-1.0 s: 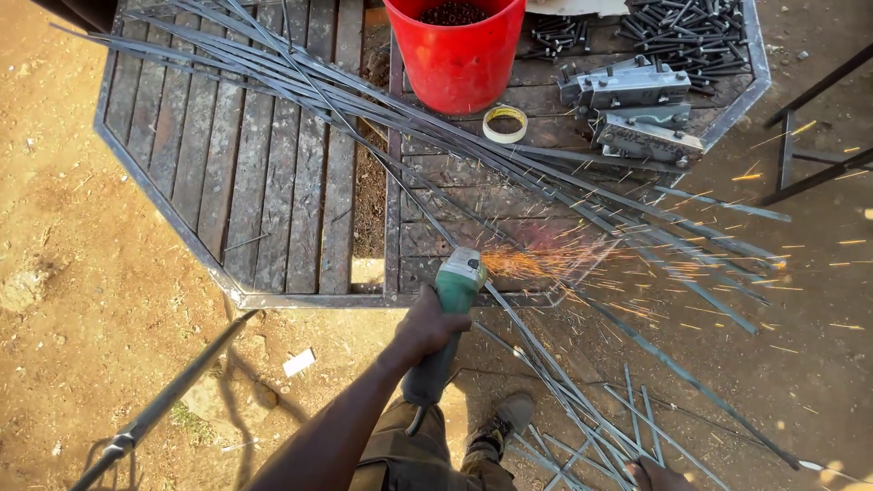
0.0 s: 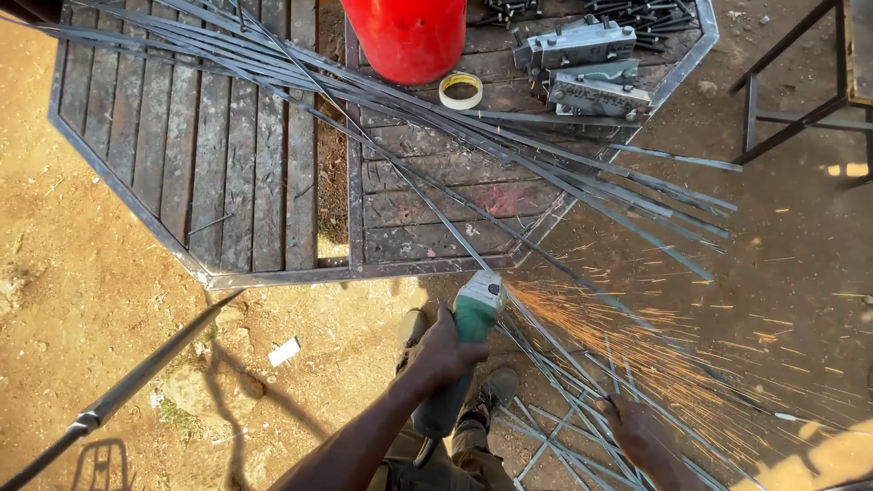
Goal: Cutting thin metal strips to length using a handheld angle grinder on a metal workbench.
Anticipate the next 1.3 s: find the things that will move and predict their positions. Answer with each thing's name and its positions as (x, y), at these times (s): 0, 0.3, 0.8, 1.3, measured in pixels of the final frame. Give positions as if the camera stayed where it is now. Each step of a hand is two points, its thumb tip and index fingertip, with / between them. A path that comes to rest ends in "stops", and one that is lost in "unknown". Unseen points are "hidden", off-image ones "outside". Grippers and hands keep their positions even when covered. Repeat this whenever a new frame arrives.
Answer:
green angle grinder: (461, 348) (468, 377) (458, 328) (498, 373)
left hand: (488, 353)/(453, 313) (498, 379)/(468, 354) (485, 332)/(458, 310) (529, 378)/(492, 353)

